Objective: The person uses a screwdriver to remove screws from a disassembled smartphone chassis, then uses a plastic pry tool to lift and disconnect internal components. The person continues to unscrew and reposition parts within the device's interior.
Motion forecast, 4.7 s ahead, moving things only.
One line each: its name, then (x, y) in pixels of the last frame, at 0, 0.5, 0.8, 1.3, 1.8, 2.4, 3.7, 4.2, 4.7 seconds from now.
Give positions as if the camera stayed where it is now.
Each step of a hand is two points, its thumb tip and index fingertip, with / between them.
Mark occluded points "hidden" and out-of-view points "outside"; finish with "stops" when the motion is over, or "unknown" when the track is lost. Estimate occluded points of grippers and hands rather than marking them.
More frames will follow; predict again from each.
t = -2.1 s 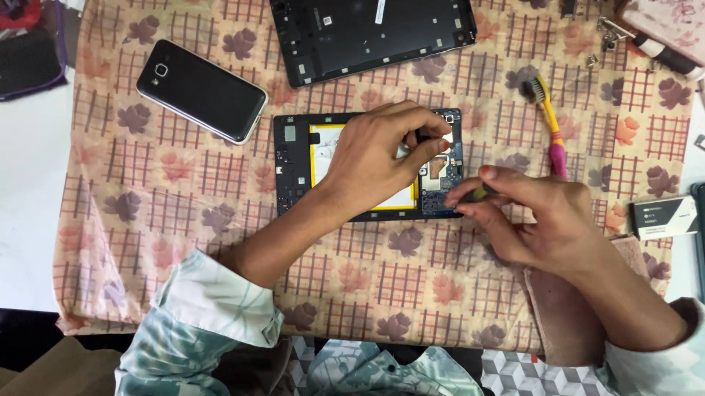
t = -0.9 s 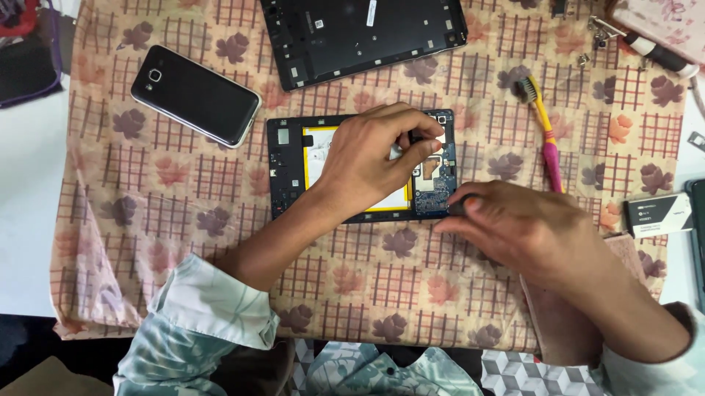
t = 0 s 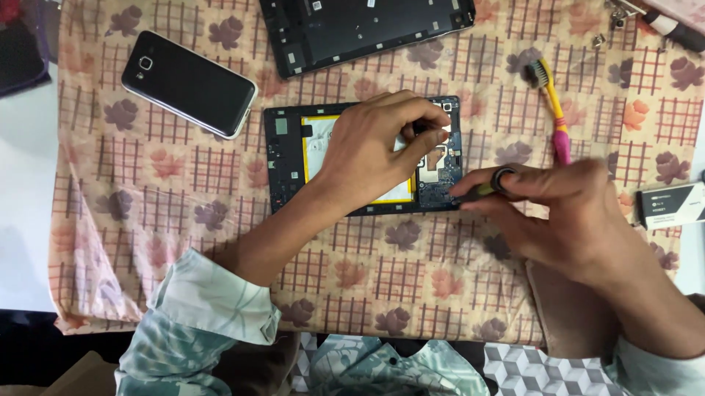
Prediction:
black and green screwdriver: (488, 187) (479, 193) (472, 188) (488, 162) (514, 143) (506, 143) (507, 144) (523, 145) (673, 84)
opened device chassis with yellow-edged battery: (363, 157) (363, 157) (363, 157) (363, 157) (363, 157) (363, 157) (363, 157) (363, 157) (378, 133)
yellow and pink toothbrush: (560, 123) (560, 123) (560, 123) (560, 123) (560, 123) (560, 123) (560, 123) (560, 123) (592, 135)
left hand: (441, 137)/(438, 129) (440, 137)/(437, 129) (441, 138)/(435, 131) (421, 101)/(424, 92) (365, 4)/(380, 0) (435, 74)/(446, 92) (443, 85)/(452, 95) (452, 81)/(463, 80) (422, 211)/(438, 61)
right hand: (474, 213)/(501, 199) (482, 209)/(514, 174) (467, 210)/(513, 172) (463, 185)/(529, 147) (478, 164)/(553, 130) (509, 162)/(527, 196) (509, 161)/(531, 174) (506, 150)/(552, 168) (621, 84)/outside

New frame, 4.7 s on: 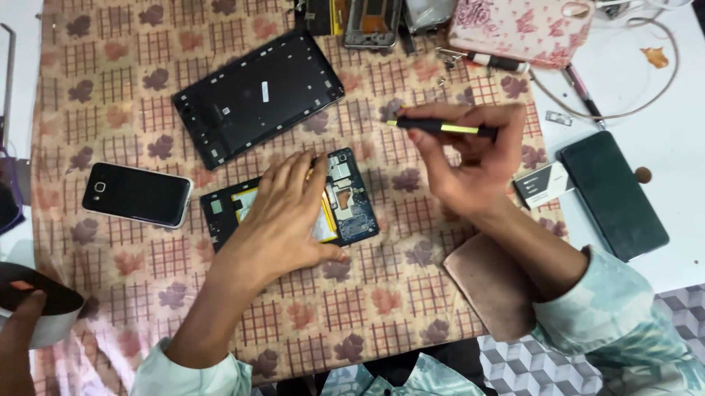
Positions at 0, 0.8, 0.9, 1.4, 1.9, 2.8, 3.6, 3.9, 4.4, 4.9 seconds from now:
black and green screwdriver: (444, 128) (579, 46) (598, 40) (662, 28) outside (469, 86) (474, 119) (470, 119) (467, 109) (456, 131)
opened device chassis with yellow-edged battery: (291, 207) (394, 211) (393, 211) (398, 234) (398, 234) (365, 208) (374, 186) (373, 186) (367, 187) (367, 187)
yellow and pink toothbrush: (439, 162) (477, 173) (490, 167) (527, 178) stops
pinkish-brown folded cloth: (500, 282) (500, 282) (500, 282) (522, 297) (558, 296) (541, 281) stops
left hand: (345, 260)/(319, 146) (458, 241)/(456, 142) (469, 238)/(474, 141) (524, 246)/(515, 201) (568, 197)/(563, 182) (394, 258)/(381, 161) (400, 232)/(376, 131) (398, 235)/(376, 132) (396, 238)/(374, 133) (391, 235)/(371, 131)
right hand: (421, 134)/(468, 123) (549, 46)/(617, 44) (561, 39)/(631, 39) (620, 19)/outside outside (447, 89)/(510, 47) (454, 130)/(505, 86) (452, 129)/(499, 84) (453, 119)/(499, 74) (448, 135)/(477, 85)

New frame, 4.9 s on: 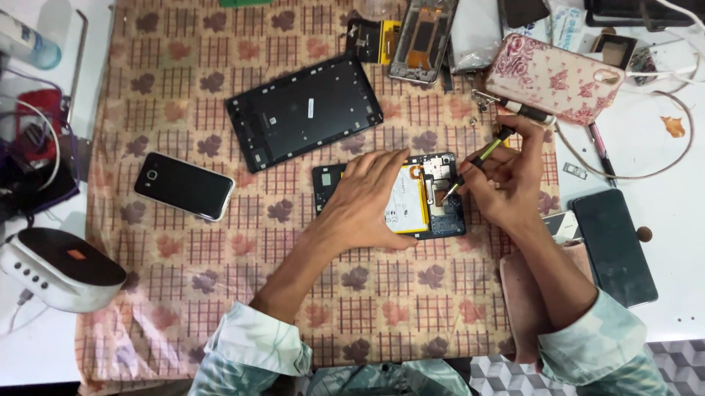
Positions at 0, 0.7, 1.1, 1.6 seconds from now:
black and green screwdriver: (479, 160) (467, 166) stops
left hand: (408, 247)/(400, 150) (420, 198)/(403, 143) stops
right hand: (472, 163)/(504, 122) (455, 176)/(490, 135) (452, 180)/(487, 140) (453, 180)/(488, 143)

